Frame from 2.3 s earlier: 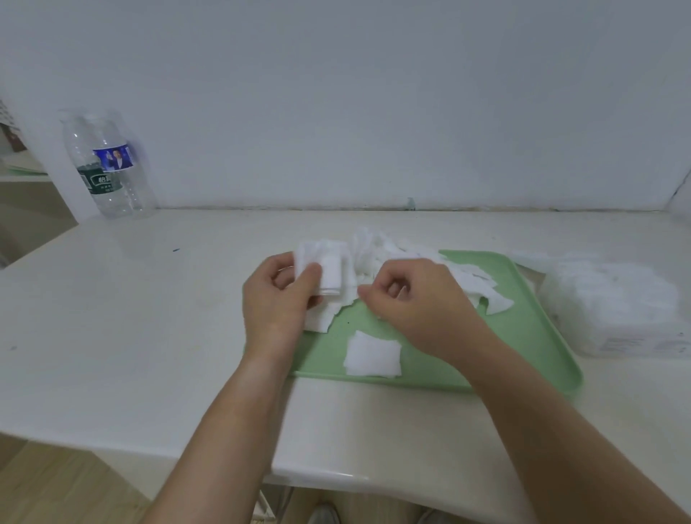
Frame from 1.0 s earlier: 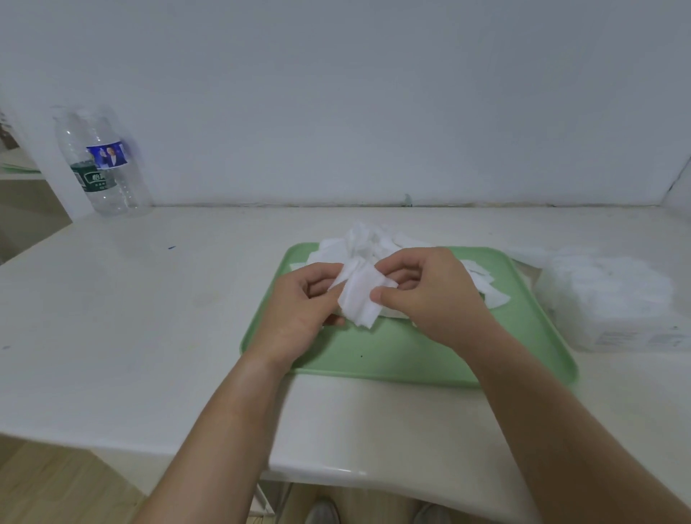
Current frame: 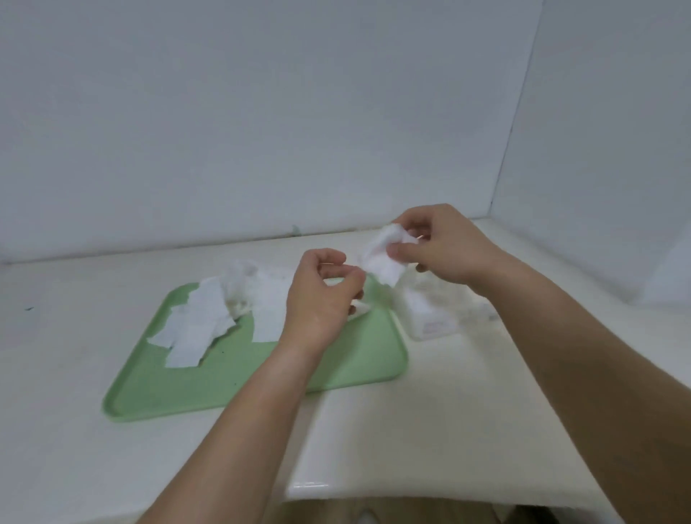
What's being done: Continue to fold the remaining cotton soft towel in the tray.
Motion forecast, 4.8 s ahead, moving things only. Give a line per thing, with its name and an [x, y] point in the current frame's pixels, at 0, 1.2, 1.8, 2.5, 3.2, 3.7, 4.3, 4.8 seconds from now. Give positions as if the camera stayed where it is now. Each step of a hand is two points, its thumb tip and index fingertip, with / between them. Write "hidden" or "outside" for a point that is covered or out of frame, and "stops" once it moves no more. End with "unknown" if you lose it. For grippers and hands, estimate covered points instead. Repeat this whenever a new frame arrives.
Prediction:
small stack of white cotton pads: [385, 253] [444, 284] hidden hidden hidden hidden hidden hidden
white square cotton pad: hidden hidden hidden hidden hidden hidden [211, 318] [204, 296]
left hand: [358, 273]/[345, 259] [444, 295]/[424, 267] [270, 293]/[269, 288] [187, 352]/[171, 329] [176, 263]/[179, 272] [167, 268]/[162, 271] [167, 277]/[167, 276] [156, 275]/[160, 276]
right hand: [390, 249]/[386, 239] [453, 287]/[454, 273] [324, 281]/[317, 287] [211, 338]/[220, 337] [218, 297]/[220, 298] [221, 278]/[218, 283] [210, 325]/[206, 302] [202, 288]/[210, 293]

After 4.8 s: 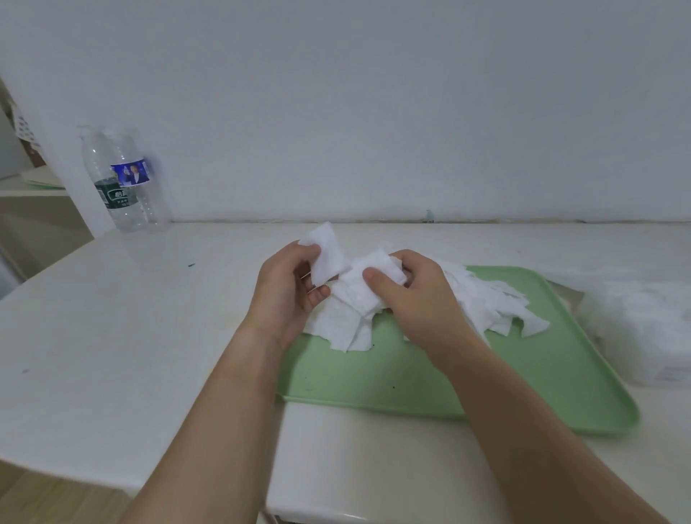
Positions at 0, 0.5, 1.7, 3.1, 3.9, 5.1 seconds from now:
white square cotton pad: [324, 253] [349, 262] [360, 273] [359, 279] [362, 282] [344, 261]
white square cotton pad: [368, 281] [378, 282] [371, 275] [391, 284] [381, 263] [386, 244]
left hand: [319, 250]/[323, 251] [350, 260]/[348, 262] [359, 265]/[352, 264] [357, 268]/[365, 266] [360, 271]/[380, 263] [337, 260]/[355, 257]
right hand: [368, 271]/[373, 278] [378, 286]/[375, 279] [374, 282]/[356, 270] [402, 275]/[391, 266] [402, 272]/[400, 275] [391, 260]/[396, 261]

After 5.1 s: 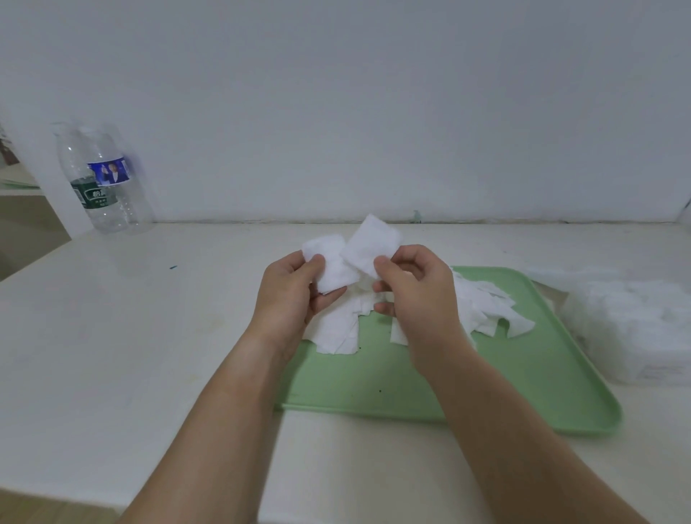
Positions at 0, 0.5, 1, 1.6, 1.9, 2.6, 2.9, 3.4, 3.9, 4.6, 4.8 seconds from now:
white square cotton pad: [329, 263] [347, 270] [331, 259] [537, 296] outside outside outside outside outside hidden hidden
white square cotton pad: [371, 245] [351, 270] [332, 259] [539, 297] outside outside outside hidden hidden hidden hidden
left hand: [323, 261]/[340, 259] [337, 262]/[361, 266] [328, 265]/[335, 258] [547, 304]/[531, 277] [653, 289]/[664, 310] outside/[638, 275] [671, 329]/[637, 290] [671, 321]/[634, 286] [673, 314]/[641, 276] [437, 275]/[461, 274] [338, 315]/[360, 307]
right hand: [377, 261]/[382, 262] [359, 279]/[366, 273] [355, 264]/[387, 229] [539, 289]/[540, 273] outside outside outside outside outside [531, 298]/[556, 299] [455, 311]/[479, 319]

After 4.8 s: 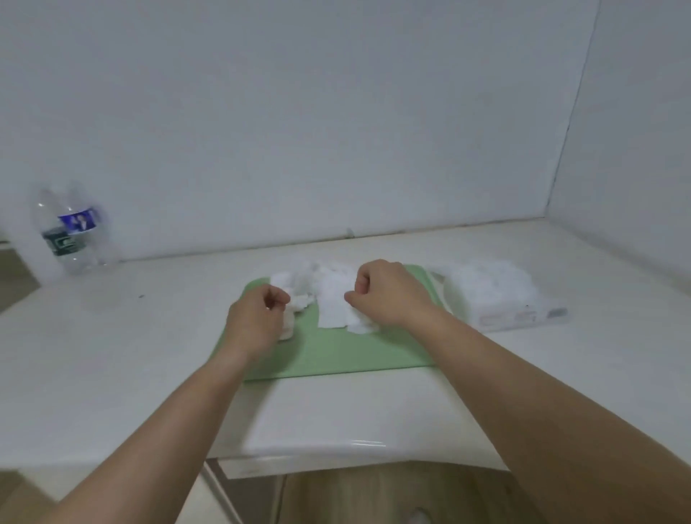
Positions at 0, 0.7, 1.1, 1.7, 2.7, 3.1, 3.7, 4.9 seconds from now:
white square cotton pad: hidden hidden [265, 329] [255, 318] [279, 289] [274, 289] [242, 300] [253, 294]
white square cotton pad: hidden hidden [288, 304] [284, 287] [286, 286] [275, 289] [242, 300] hidden
white square cotton pad: hidden hidden hidden hidden [274, 324] [274, 324] [274, 325] [276, 286]
left hand: [270, 309]/[286, 302] [256, 342]/[263, 342] [246, 327]/[256, 311] [256, 311]/[257, 306] [284, 281]/[294, 287] [272, 286]/[281, 280] [242, 299]/[253, 291] [253, 289]/[260, 281]
right hand: [349, 294]/[362, 297] [284, 327]/[294, 320] [294, 305]/[295, 303] [288, 276]/[283, 268] [284, 276]/[288, 273] [283, 274]/[288, 274] [270, 334]/[274, 318] [280, 289]/[273, 290]

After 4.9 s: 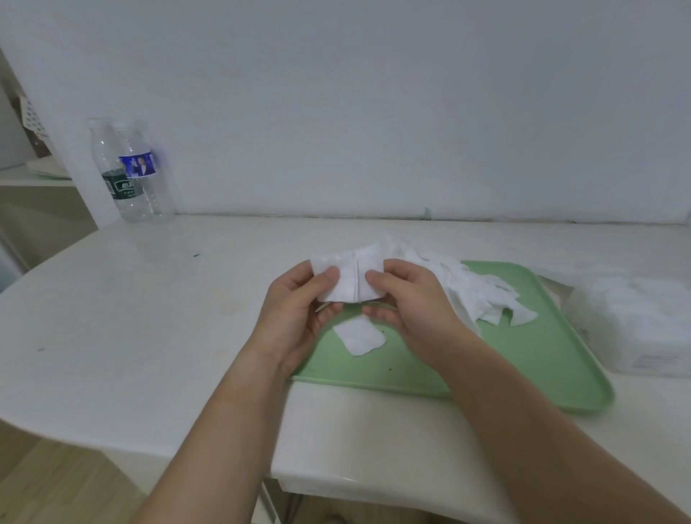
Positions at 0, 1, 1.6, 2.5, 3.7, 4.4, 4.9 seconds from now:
white square cotton pad: [336, 278] [342, 279] [319, 271] [333, 282] [362, 293] [449, 274] outside
white square cotton pad: [368, 272] [344, 278] hidden hidden hidden hidden hidden
white square cotton pad: [360, 335] [360, 335] [357, 338] [354, 292] [365, 294] [463, 276] outside
left hand: [336, 272]/[345, 262] [344, 275]/[344, 268] [318, 264]/[305, 253] [346, 282]/[341, 278] [359, 290]/[364, 278] [438, 272]/[427, 260] [650, 300]/[682, 305]
right hand: [367, 275]/[358, 276] [362, 271]/[345, 279] [353, 338]/[343, 304] [361, 288]/[359, 269] [369, 279]/[378, 260] [455, 264]/[451, 255] outside

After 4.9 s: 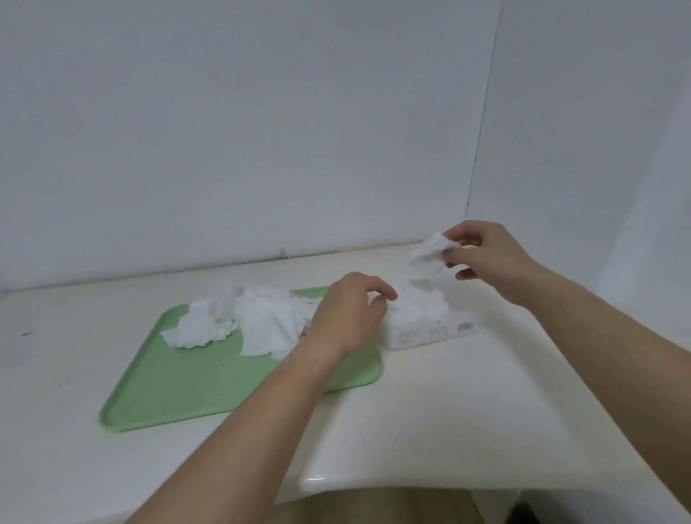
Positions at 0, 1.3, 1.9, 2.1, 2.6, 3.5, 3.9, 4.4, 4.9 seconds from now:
white square cotton pad: [432, 250] [446, 294] [434, 309] [432, 310] hidden hidden hidden hidden hidden
white square cotton pad: hidden hidden hidden hidden hidden [321, 301] [307, 289] [245, 287] [238, 304]
white square cotton pad: hidden hidden hidden hidden hidden [272, 336] [258, 343] [212, 304] [214, 313]
left hand: [381, 298]/[397, 298] [424, 314]/[414, 291] [426, 305]/[413, 288] [431, 299]/[415, 286] [330, 283]/[343, 278] [282, 344]/[259, 323] [263, 350]/[238, 348] [221, 305]/[219, 298] [233, 313]/[234, 310]
right hand: [445, 257]/[441, 247] [462, 293]/[449, 291] [445, 305]/[434, 302] [444, 305]/[436, 301] [382, 294]/[379, 284] [327, 305]/[329, 302] [302, 299]/[300, 284] [246, 287]/[244, 283] [242, 299]/[238, 294]

